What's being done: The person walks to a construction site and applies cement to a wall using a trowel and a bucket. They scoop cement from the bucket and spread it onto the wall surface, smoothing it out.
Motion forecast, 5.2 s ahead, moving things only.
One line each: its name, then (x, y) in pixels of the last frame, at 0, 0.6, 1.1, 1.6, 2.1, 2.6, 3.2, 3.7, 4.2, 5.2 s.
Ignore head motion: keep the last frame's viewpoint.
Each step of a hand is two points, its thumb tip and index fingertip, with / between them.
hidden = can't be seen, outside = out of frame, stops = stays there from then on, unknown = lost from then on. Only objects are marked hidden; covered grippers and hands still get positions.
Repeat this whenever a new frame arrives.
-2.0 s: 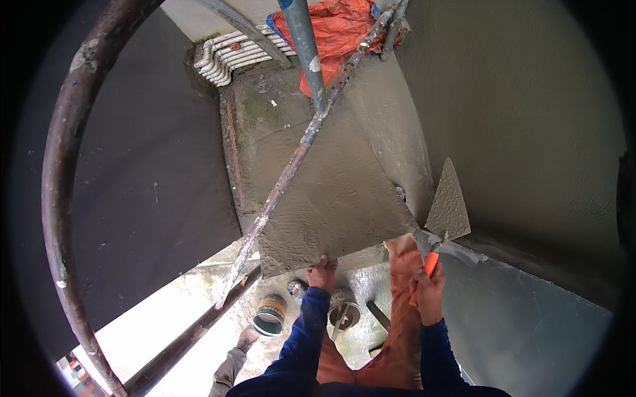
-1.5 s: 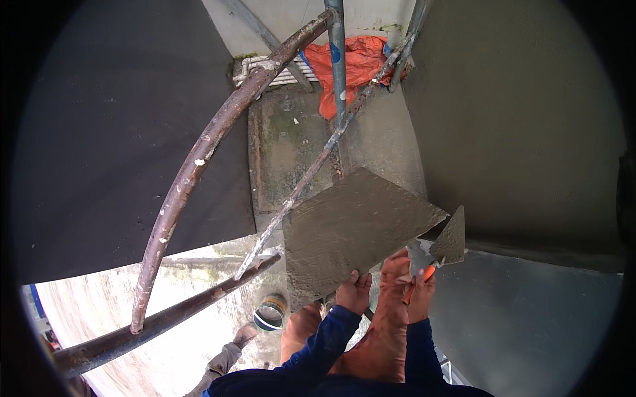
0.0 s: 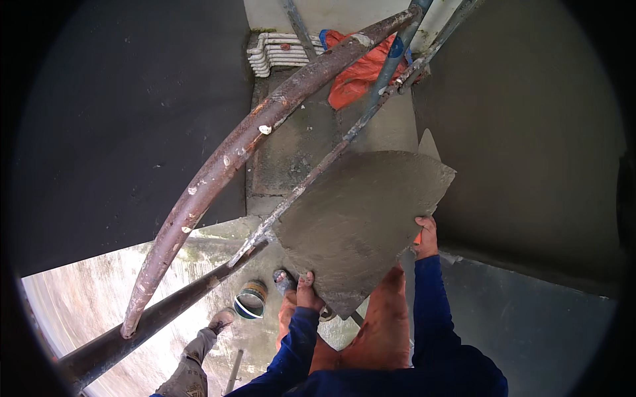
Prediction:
cement-coated square board: (360, 223) (417, 206) (538, 218) (545, 126) (460, 12) outside outside (293, 21) (265, 49) (244, 73)
orange-handled pointed trowel: (427, 164) (487, 130) (587, 305) hidden (522, 11) outside outside (282, 4) (267, 25) (257, 46)
left hand: (311, 273)/(312, 266) (349, 270)/(355, 262) (428, 305)/(438, 289) (484, 201)/(485, 202) (464, 112)/(475, 112) (422, 78)/(435, 72) (403, 88)/(421, 107) (400, 135)/(409, 147) (371, 191)/(382, 196) (360, 213)/(366, 217)
right hand: (420, 220)/(416, 207) (472, 200)/(470, 176) (602, 272)/(611, 225) unknown

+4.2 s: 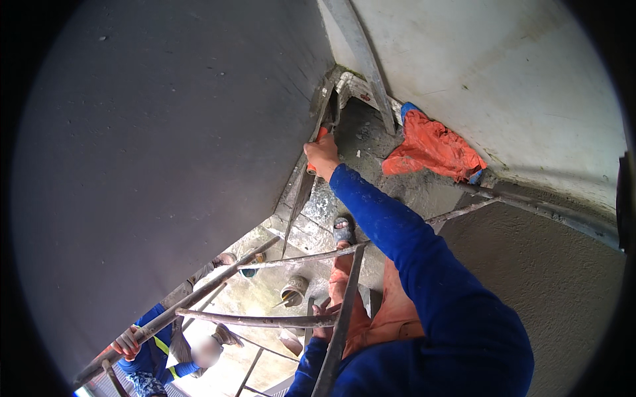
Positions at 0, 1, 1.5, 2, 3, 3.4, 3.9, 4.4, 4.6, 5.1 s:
cement-coated square board: (306, 174) (288, 173) (284, 174) (280, 161) (306, 153) (306, 153) (295, 139) (285, 139) (297, 146) (307, 164)
orange-handled pointed trowel: (328, 124) (316, 131) (314, 129) (297, 122) (411, 167) (431, 194) (449, 197) (443, 200) stops
left hand: (312, 307)/(330, 299) (302, 310)/(317, 301) (304, 303)/(318, 296) (299, 308)/(311, 300) (369, 301)/(364, 290) (403, 205)/(400, 204) (247, 151)/(262, 156) (246, 156)/(263, 162) (257, 158)/(271, 166) (281, 180)/(289, 181)
right hand: (309, 145)/(319, 142) (294, 144)/(300, 144) (294, 137)/(298, 141) (269, 133)/(281, 136) (393, 193)/(402, 193) (424, 230)/(428, 225) (444, 236)/(448, 230) (441, 238)/(445, 233) stops

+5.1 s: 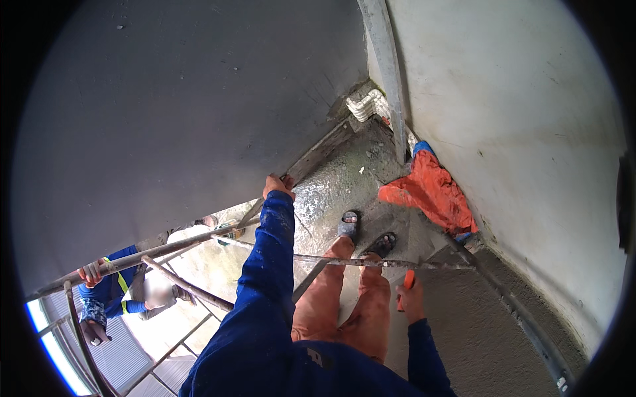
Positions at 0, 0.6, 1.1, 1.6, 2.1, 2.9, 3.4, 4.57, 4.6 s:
cement-coated square board: (303, 167) (321, 192) (345, 207) (347, 179) (321, 167) (307, 147) (316, 135) (381, 163) (381, 163)
orange-handled pointed trowel: (417, 250) (432, 258) (436, 257) (436, 257) (433, 257) (420, 251) (414, 255) (396, 322) (402, 322)
left hand: (273, 174)/(281, 176) (294, 195)/(293, 195) (314, 202)/(306, 202) (316, 185)/(308, 177) (287, 171)/(284, 163) (270, 145)/(272, 138) (276, 141)/(267, 129) (451, 205)/(456, 201) (450, 205)/(453, 201)
right hand: (400, 287)/(405, 284) (410, 295)/(415, 291) (415, 295)/(422, 290) (414, 295)/(420, 290) (408, 293)/(416, 287) (397, 288)/(405, 281) (391, 287)/(398, 281) (365, 336)/(372, 334) (369, 334)/(375, 334)

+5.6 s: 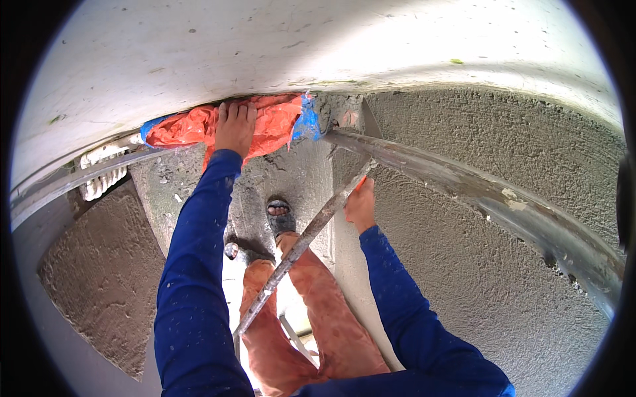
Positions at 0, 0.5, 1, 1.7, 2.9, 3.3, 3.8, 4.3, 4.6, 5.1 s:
orange-handled pointed trowel: (371, 147) (363, 145) (365, 143) (362, 147) (363, 167) (366, 171) (365, 171) (348, 173) (355, 170) (341, 184)
orange and blue tarp: (234, 127) (238, 126) (240, 126) (240, 137) (228, 139) (225, 138) (230, 141) (231, 136) stops
left hand: (248, 120)/(249, 107) (229, 114)/(228, 113) (178, 138)/(179, 134) (224, 125)/(227, 113) (184, 138)/(185, 129) (186, 138)/(187, 132) (182, 134)/(182, 131) (185, 119)/(184, 118) (181, 120)/(178, 119) (180, 120)/(176, 121)
right hand: (351, 188)/(359, 187) (349, 184)/(354, 181) (347, 188)/(355, 185) (342, 195)/(351, 192) (346, 209)/(355, 207) (348, 209)/(356, 207) (342, 205)/(352, 202) (330, 208)/(340, 205) (330, 209)/(341, 207) (321, 218)/(331, 215)

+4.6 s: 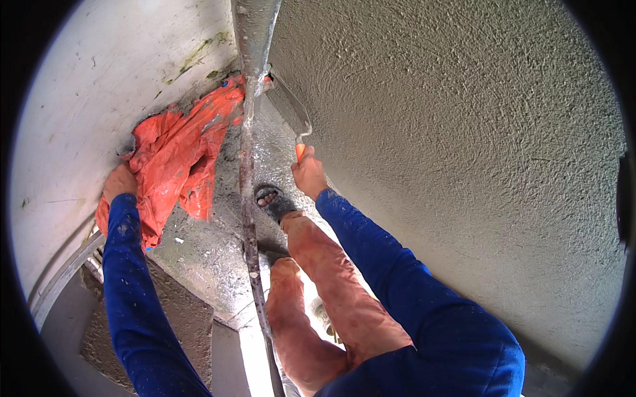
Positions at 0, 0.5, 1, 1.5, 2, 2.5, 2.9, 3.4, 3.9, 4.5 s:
orange-handled pointed trowel: (295, 114) (297, 136) (293, 115) (293, 116) (296, 107) (295, 111) (293, 113) (284, 113) (285, 125) (296, 143)
orange and blue tarp: (174, 161) (173, 162) (174, 160) (168, 162) (166, 165) (162, 170) (156, 175) (155, 180) (155, 178) (158, 188)
left hand: (125, 170)/(124, 172) (123, 171)/(124, 175) (127, 170)/(127, 172) (123, 169)/(122, 170) (112, 173)/(112, 174) (104, 173)/(104, 172) (93, 173)/(94, 168) (90, 183)/(88, 177) (82, 192)/(80, 185) (116, 224)/(113, 224)
right hand: (296, 165)/(306, 156) (298, 180)/(307, 171) (298, 168)/(307, 160) (298, 164)/(307, 156) (298, 153)/(308, 144) (296, 156)/(306, 149) (296, 156)/(304, 149) (283, 148)/(290, 143) (290, 157)/(295, 151) (306, 177)/(311, 173)

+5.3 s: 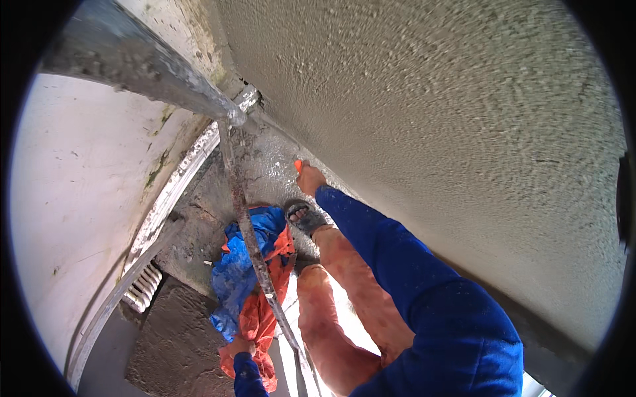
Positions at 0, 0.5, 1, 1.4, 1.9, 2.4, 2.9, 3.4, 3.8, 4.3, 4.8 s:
orange-handled pointed trowel: (286, 149) (276, 140) (283, 136) (292, 147) (279, 136) (277, 140) (278, 187) (269, 176) (255, 151) (251, 167) (290, 148)
left hand: (251, 342)/(240, 339) (253, 333)/(243, 333) (251, 330)/(240, 331) (248, 329)/(238, 328) (248, 328)/(238, 325) (250, 324)/(238, 326) (250, 324)/(241, 323) (250, 325)/(247, 325) (253, 324)/(250, 325) stops
right hand: (302, 175)/(306, 167) (287, 171)/(289, 163) (290, 167)/(293, 161) (302, 181)/(304, 174) (292, 166)/(295, 157) (291, 169)/(295, 159) (297, 207)/(298, 196) (284, 210)/(286, 201) (246, 190)/(256, 186) (256, 196)/(261, 189) (295, 186)/(298, 184)

